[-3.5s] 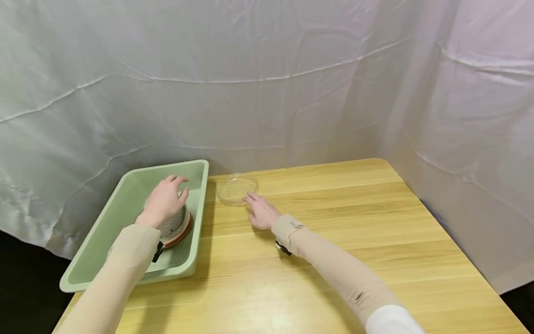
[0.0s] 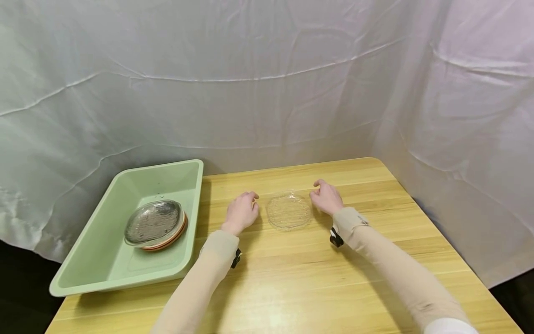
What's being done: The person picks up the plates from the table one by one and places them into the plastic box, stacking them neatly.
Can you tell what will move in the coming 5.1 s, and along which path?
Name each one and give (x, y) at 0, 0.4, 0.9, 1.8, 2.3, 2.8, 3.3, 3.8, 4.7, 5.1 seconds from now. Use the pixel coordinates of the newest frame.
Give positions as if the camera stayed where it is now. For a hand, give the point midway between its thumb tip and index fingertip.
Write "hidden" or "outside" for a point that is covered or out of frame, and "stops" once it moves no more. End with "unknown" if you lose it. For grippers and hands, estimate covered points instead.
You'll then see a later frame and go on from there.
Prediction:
clear plastic plate: (289, 212) (289, 212) (289, 212) (287, 212) (289, 212) (292, 207) (292, 202) (289, 200) (286, 205) (284, 205)
left hand: (259, 201) (261, 204) (261, 205) (262, 207) (261, 205) (259, 201) (260, 191) (267, 191) (270, 194) (269, 195)
right hand: (314, 189) (311, 199) (307, 206) (306, 204) (308, 202) (313, 199) (313, 194) (311, 193) (306, 196) (305, 197)

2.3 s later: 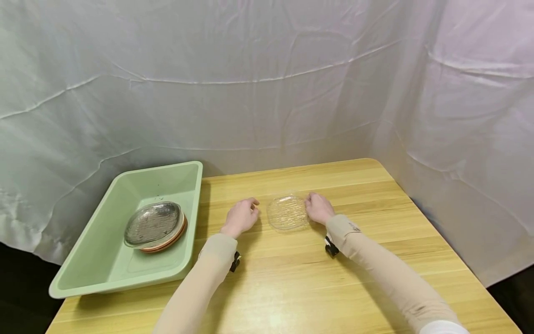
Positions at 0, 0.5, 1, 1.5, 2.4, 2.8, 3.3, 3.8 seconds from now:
clear plastic plate: (288, 212) (291, 208) (291, 202) (288, 201) (285, 205) (283, 206) (281, 207) (279, 202)
left hand: (260, 206) (258, 202) (259, 192) (266, 192) (269, 195) (268, 196) (264, 196) (261, 194)

